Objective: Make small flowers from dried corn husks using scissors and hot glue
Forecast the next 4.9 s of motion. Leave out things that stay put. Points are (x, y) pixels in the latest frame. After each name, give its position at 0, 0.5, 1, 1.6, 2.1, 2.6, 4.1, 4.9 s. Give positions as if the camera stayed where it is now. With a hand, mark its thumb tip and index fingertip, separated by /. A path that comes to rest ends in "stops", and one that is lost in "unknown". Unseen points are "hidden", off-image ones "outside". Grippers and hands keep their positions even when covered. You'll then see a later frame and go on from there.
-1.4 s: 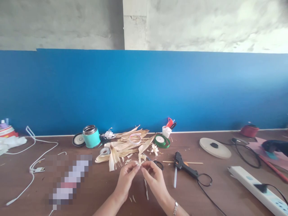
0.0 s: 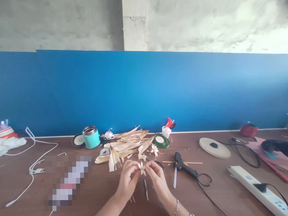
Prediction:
left hand: (141, 170)/(142, 173) (140, 169)/(142, 168) (141, 168)/(142, 170) (138, 169)/(140, 172) (141, 169)/(141, 170) (141, 170)/(141, 173) (142, 172)/(139, 178) (140, 169)/(138, 175)
right hand: (146, 165)/(147, 172) (147, 163)/(147, 169) (146, 164)/(146, 170) (145, 165)/(146, 172) (145, 165)/(146, 172) (145, 167)/(147, 173) (143, 172)/(146, 175) (140, 174)/(144, 179)

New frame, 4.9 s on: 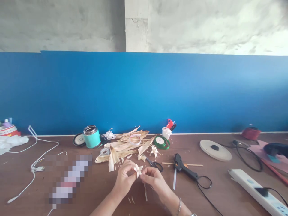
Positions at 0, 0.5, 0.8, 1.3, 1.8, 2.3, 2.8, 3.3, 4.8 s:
small corn husk flower: (138, 170) (134, 164) (136, 167) (135, 165) (136, 165) (141, 172) (140, 168) (139, 170) (145, 183)
left hand: (140, 170)/(137, 176) (133, 166)/(132, 170) (136, 168)/(135, 173) (135, 165)/(133, 172) (137, 165)/(135, 173) (141, 172)/(141, 175) (138, 170)/(138, 168) (135, 168)/(138, 171) (146, 183)/(143, 188)
right hand: (140, 175)/(144, 179) (141, 170)/(146, 181) (137, 175)/(139, 175) (165, 153)/(165, 156) (147, 164)/(149, 172) (143, 168)/(146, 173) (145, 167)/(146, 171) (143, 170)/(146, 175) (144, 172)/(145, 173)

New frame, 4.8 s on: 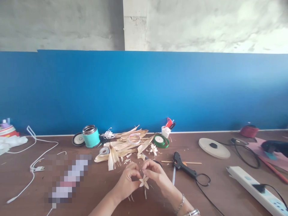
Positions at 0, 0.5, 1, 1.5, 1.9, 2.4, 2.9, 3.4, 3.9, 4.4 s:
small corn husk flower: (144, 182) (144, 187) (138, 169) (137, 170) (137, 169) (139, 169) (139, 171) (141, 174) (136, 167) (128, 158)
left hand: (145, 181)/(143, 186) (147, 186)/(140, 189) (137, 169)/(136, 175) (136, 170)/(136, 174) (135, 168)/(135, 172) (138, 169)/(136, 174) (139, 170)/(137, 176) (140, 172)/(137, 179) (135, 167)/(133, 172) (130, 159)/(130, 162)
right hand: (144, 171)/(144, 172) (139, 181)/(141, 184) (148, 161)/(148, 164) (141, 172)/(144, 174) (139, 174)/(140, 182) (138, 176)/(143, 180) (144, 165)/(146, 170) (141, 169)/(146, 175) (145, 164)/(147, 168) (145, 170)/(144, 165)

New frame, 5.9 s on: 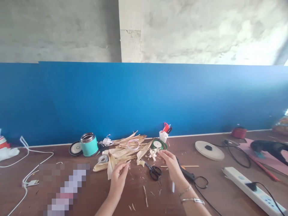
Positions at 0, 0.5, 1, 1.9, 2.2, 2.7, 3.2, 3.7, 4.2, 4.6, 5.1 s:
fan-shaped dried corn husk: (112, 164) (112, 164) (112, 164) (112, 164) (112, 164) (113, 163) (122, 160) (139, 169) (130, 170) (129, 166) (126, 165)
left hand: (128, 164)/(130, 166) (131, 166)/(129, 168) (128, 165)/(130, 165) (144, 181)/(142, 181) (143, 181)/(140, 185) (109, 162)/(110, 156) (119, 162)/(115, 156) (137, 171)/(134, 175) (127, 169)/(128, 166) (126, 164)/(125, 163) (123, 166)/(121, 162)
right hand: (159, 151)/(157, 156) (156, 158)/(155, 162) (145, 167)/(139, 167) (149, 166)/(145, 168) (142, 177)/(141, 180) (143, 182)/(140, 184) (141, 176)/(139, 179) (143, 172)/(143, 178) (154, 173)/(148, 169) (161, 177)/(153, 168) (155, 174)/(150, 165)

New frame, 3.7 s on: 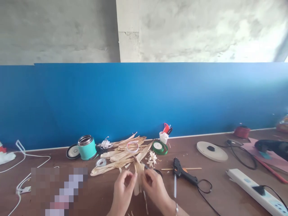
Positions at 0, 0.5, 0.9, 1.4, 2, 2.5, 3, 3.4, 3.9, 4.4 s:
fan-shaped dried corn husk: (139, 173) (129, 174) (127, 170) (125, 169) (135, 175) (135, 176) (134, 177) (134, 177) (134, 175) (124, 169)
black-handled scissors: (154, 172) (150, 171) (152, 175) (152, 176) (147, 175) (145, 177) (146, 176) (146, 176) (147, 173) (146, 173)
left hand: (136, 175)/(134, 180) (126, 173)/(128, 170) (125, 168)/(124, 166) (121, 169)/(120, 166) (137, 175)/(137, 169) (137, 173)/(136, 172) (132, 171)/(134, 170) (132, 171)/(134, 171) (137, 173)/(139, 173) (128, 168)/(128, 172)
right hand: (143, 176)/(143, 182) (155, 177)/(148, 173) (161, 181)/(153, 171) (155, 178)/(150, 168) (140, 178)/(144, 170) (141, 181)/(143, 173) (142, 180)/(145, 172) (144, 181)/(144, 172) (142, 179)/(146, 170) (140, 178)/(145, 171)

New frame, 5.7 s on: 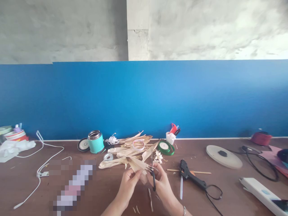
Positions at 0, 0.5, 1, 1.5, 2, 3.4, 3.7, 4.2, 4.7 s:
fan-shaped dried corn husk: (137, 166) (126, 159) (131, 162) stops
black-handled scissors: (153, 173) (148, 177) (145, 181) stops
left hand: (143, 170)/(145, 171) (128, 160)/(129, 165) (134, 164)/(135, 166) (134, 164)/(134, 166) (134, 164)/(134, 168) (133, 163)/(132, 173) (133, 164)/(133, 172) stops
right hand: (145, 176)/(151, 170) (141, 179)/(145, 180) (140, 185)/(140, 185) (140, 185)/(141, 184) (140, 183)/(141, 183) (140, 186)/(141, 185) (140, 186)/(142, 185) stops

